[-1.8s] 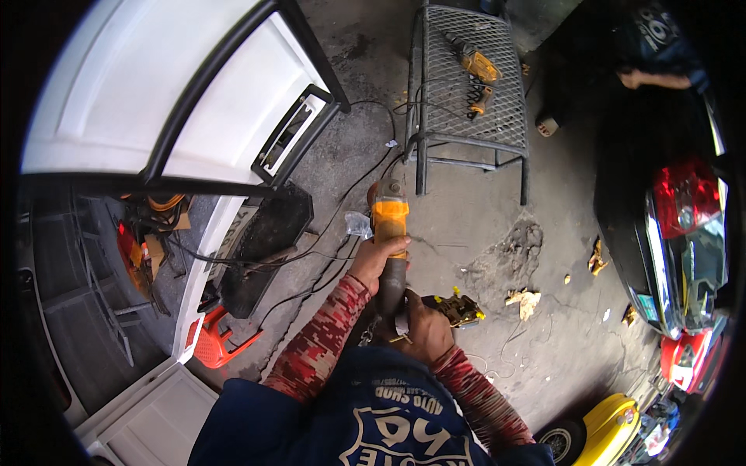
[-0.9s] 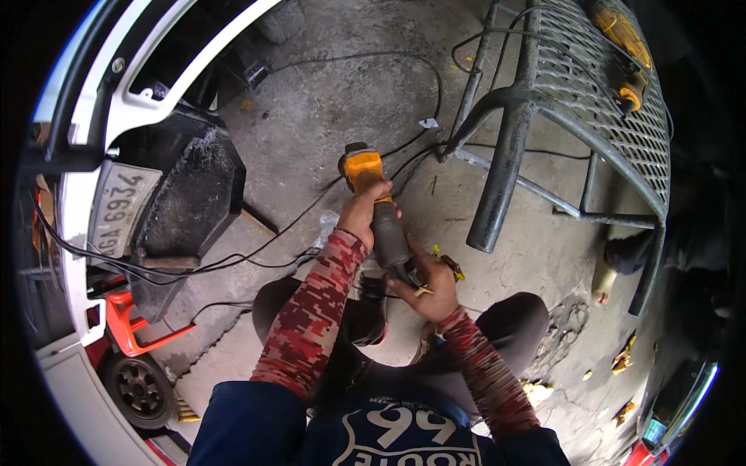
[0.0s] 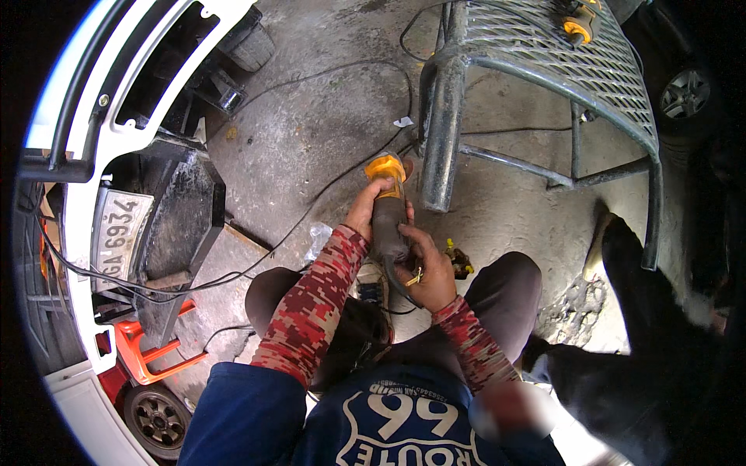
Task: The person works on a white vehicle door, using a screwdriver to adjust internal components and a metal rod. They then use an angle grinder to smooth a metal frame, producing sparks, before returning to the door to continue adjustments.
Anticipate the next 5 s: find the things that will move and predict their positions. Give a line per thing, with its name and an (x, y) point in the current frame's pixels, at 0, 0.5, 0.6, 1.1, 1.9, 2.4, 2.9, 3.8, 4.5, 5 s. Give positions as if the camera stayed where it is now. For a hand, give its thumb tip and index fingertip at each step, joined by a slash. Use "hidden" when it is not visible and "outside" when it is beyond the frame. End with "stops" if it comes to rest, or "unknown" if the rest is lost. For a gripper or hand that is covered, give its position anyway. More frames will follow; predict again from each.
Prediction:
yellow angle grinder: (388, 204) (396, 204) (404, 209) (428, 217) (429, 248) (440, 245) (464, 249) (544, 227) (571, 264) (568, 268)
door latch with metal rod: (452, 263) (426, 280) (430, 277) (433, 272) (598, 296) (534, 303) (573, 274) (633, 258) (628, 261) (625, 262)
left hand: (388, 178)/(402, 188) (416, 219)/(403, 217) (419, 236)/(396, 220) (425, 217)/(418, 225) (423, 235)/(424, 254) (448, 272)/(439, 259) (463, 283)/(457, 248) (537, 268)/(530, 221) (561, 291)/(562, 256) (558, 293)/(561, 257)
right hand: (397, 264)/(404, 225) (427, 230)/(420, 236) (424, 227)/(416, 236) (435, 236)/(425, 241) (631, 288)/(629, 276) (561, 253)/(554, 237) (572, 288)/(568, 275) (627, 275)/(618, 272) (622, 281)/(625, 266) (620, 283)/(624, 267)

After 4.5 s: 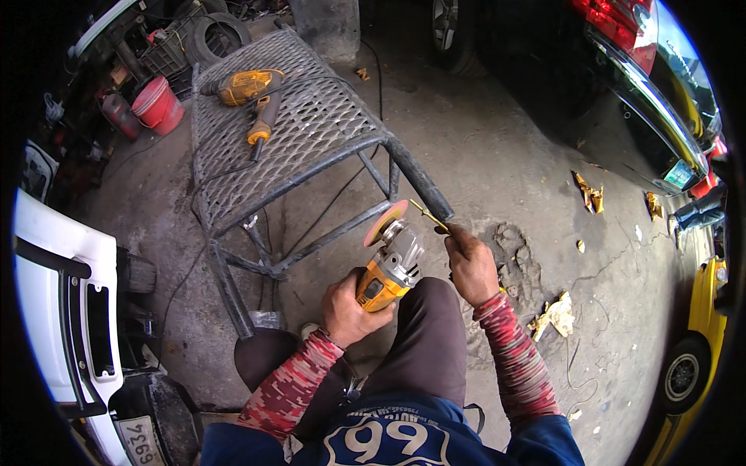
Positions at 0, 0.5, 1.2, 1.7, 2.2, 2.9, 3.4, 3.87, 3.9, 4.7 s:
yellow angle grinder: (385, 280) (387, 284) (386, 285) (387, 286) (385, 288) (384, 292) (381, 294) stops
door latch with metal rod: (441, 224) (439, 227) (440, 230) (436, 228) (437, 231) (436, 235) stops
left hand: (394, 302)/(373, 282) (396, 304)/(375, 282) (395, 306)/(374, 285) (397, 307)/(373, 286) (396, 309)/(374, 288) (392, 312)/(371, 290) (392, 315)/(371, 289) stops
right hand: (448, 242)/(445, 228) (447, 245)/(446, 229) (448, 246)/(444, 230) (446, 249)/(443, 234) (444, 250)/(443, 235) (445, 254)/(443, 238) (446, 256)/(443, 239) stops

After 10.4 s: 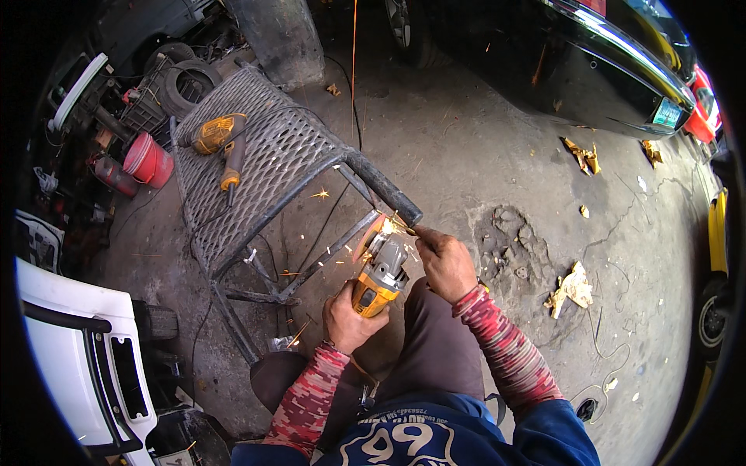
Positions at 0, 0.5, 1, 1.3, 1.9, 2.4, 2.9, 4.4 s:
yellow angle grinder: (375, 289) (375, 289) (375, 290) (376, 289) (375, 288) (375, 289) (374, 289) (357, 306)
door latch with metal rod: (408, 230) (408, 230) (407, 230) (408, 230) (408, 231) (409, 232) (430, 233) (467, 258)
left hand: (388, 308)/(365, 286) (389, 306)/(366, 285) (387, 307)/(365, 288) (387, 306)/(365, 284) (388, 308)/(365, 285) (389, 307)/(365, 289) (389, 309)/(364, 296) (375, 332)/(370, 305)
right hand: (422, 244)/(419, 228) (420, 245)/(418, 232) (420, 243)/(415, 231) (420, 245)/(415, 232) (419, 244)/(414, 232) (420, 243)/(415, 231) (439, 244)/(434, 237) (459, 251)/(457, 253)

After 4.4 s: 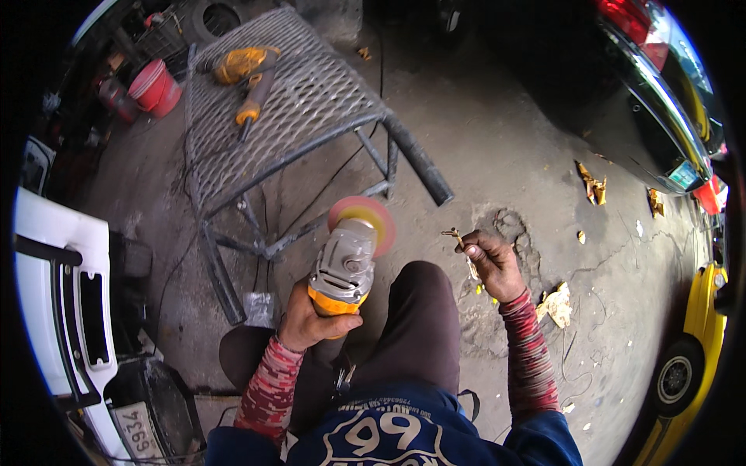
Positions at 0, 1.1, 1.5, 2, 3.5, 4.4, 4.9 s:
yellow angle grinder: (340, 285) (323, 314) (324, 311) (329, 312) (326, 306) (336, 308) (339, 308)
door latch with metal rod: (470, 259) (411, 269) (416, 269) (418, 273) (419, 290) (462, 249) (475, 245)
left hand: (354, 320)/(354, 286) (331, 346)/(336, 305) (330, 343)/(335, 303) (337, 343)/(339, 306) (333, 337)/(342, 302) (340, 342)/(350, 307) (342, 343)/(352, 309)
right hand: (464, 248)/(460, 249) (413, 270)/(412, 267) (418, 271)/(418, 267) (421, 274)/(424, 276) (417, 273)/(422, 272) (434, 273)/(442, 270) (434, 270)/(442, 267)

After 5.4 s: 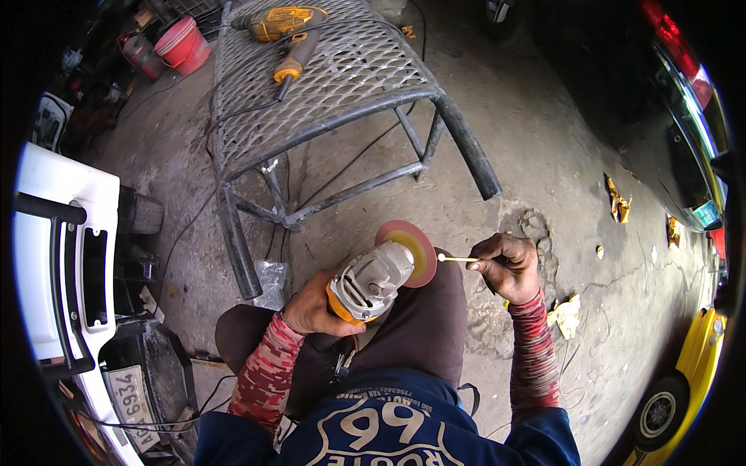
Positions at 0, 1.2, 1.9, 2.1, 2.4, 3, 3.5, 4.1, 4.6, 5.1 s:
yellow angle grinder: (359, 294) (360, 291) (366, 296) (371, 296) (370, 294) (368, 294) (368, 293) (373, 292) (348, 258) (349, 275)
door latch with metal rod: (469, 260) (477, 275) (475, 258) (476, 257) (470, 260) (476, 283) (476, 287) (478, 292) (482, 290) (493, 300)
left hand: (359, 331)/(374, 299) (360, 329)/(374, 295) (365, 331)/(377, 296) (370, 334)/(383, 294) (370, 331)/(381, 291) (371, 329)/(381, 291) (371, 328)/(381, 291) (374, 329)/(385, 289) (364, 277)/(367, 262) (357, 287)/(364, 278)
right hand: (468, 266)/(479, 261) (468, 270)/(473, 269) (472, 269)/(476, 268) (471, 269)/(476, 268) (468, 269)/(472, 270) (472, 261)/(474, 272) (470, 265)/(471, 275) (464, 269)/(465, 281) (486, 254)/(488, 265) (516, 268)/(511, 278)

